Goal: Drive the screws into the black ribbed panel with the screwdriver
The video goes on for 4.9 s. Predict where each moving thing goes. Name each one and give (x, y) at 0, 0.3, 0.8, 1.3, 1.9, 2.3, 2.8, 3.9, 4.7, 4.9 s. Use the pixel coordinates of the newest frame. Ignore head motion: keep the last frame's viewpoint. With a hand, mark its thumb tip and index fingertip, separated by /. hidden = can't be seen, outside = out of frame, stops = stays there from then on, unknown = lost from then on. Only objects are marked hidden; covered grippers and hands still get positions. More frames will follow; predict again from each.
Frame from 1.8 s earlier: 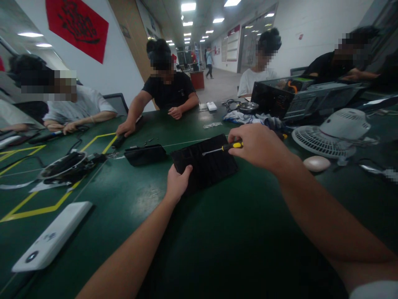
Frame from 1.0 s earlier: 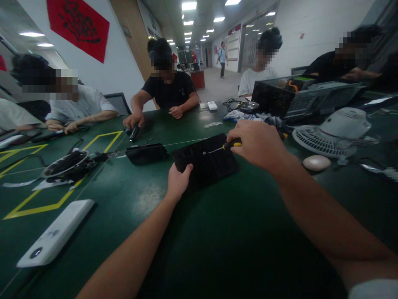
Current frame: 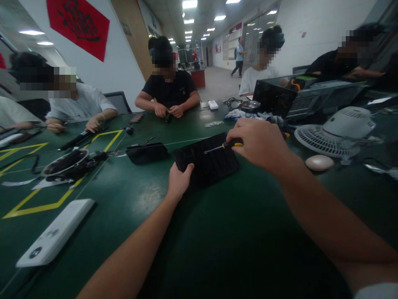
right hand: (234, 144)/(228, 144) (232, 145)/(226, 145) (232, 148)/(236, 151) (243, 146)/(240, 145) (235, 146)/(231, 145) (234, 147)/(230, 146) (231, 147)/(227, 144) (236, 153)/(233, 144) (236, 146)/(232, 143) (236, 146)/(231, 143)

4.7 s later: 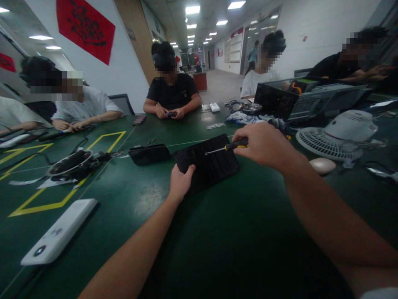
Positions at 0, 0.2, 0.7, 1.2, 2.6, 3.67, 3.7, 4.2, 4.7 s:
right hand: (237, 147)/(233, 145) (238, 147)/(233, 145) (234, 149)/(231, 146) (234, 148)/(232, 145) (235, 148)/(231, 143) (235, 150)/(236, 148) (235, 150)/(237, 148) (235, 155)/(239, 152) (242, 146)/(237, 142)

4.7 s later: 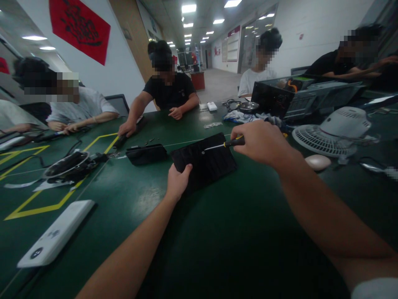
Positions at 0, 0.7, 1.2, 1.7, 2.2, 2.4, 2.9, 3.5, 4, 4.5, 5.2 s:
right hand: (238, 145)/(233, 141) (236, 147)/(230, 143) (231, 151)/(236, 152) (233, 147)/(233, 142) (232, 147)/(231, 142) (232, 147)/(231, 143) (231, 147)/(230, 145) (231, 149)/(237, 148) (236, 149)/(236, 146) (234, 150)/(233, 147) (232, 150)/(231, 148)

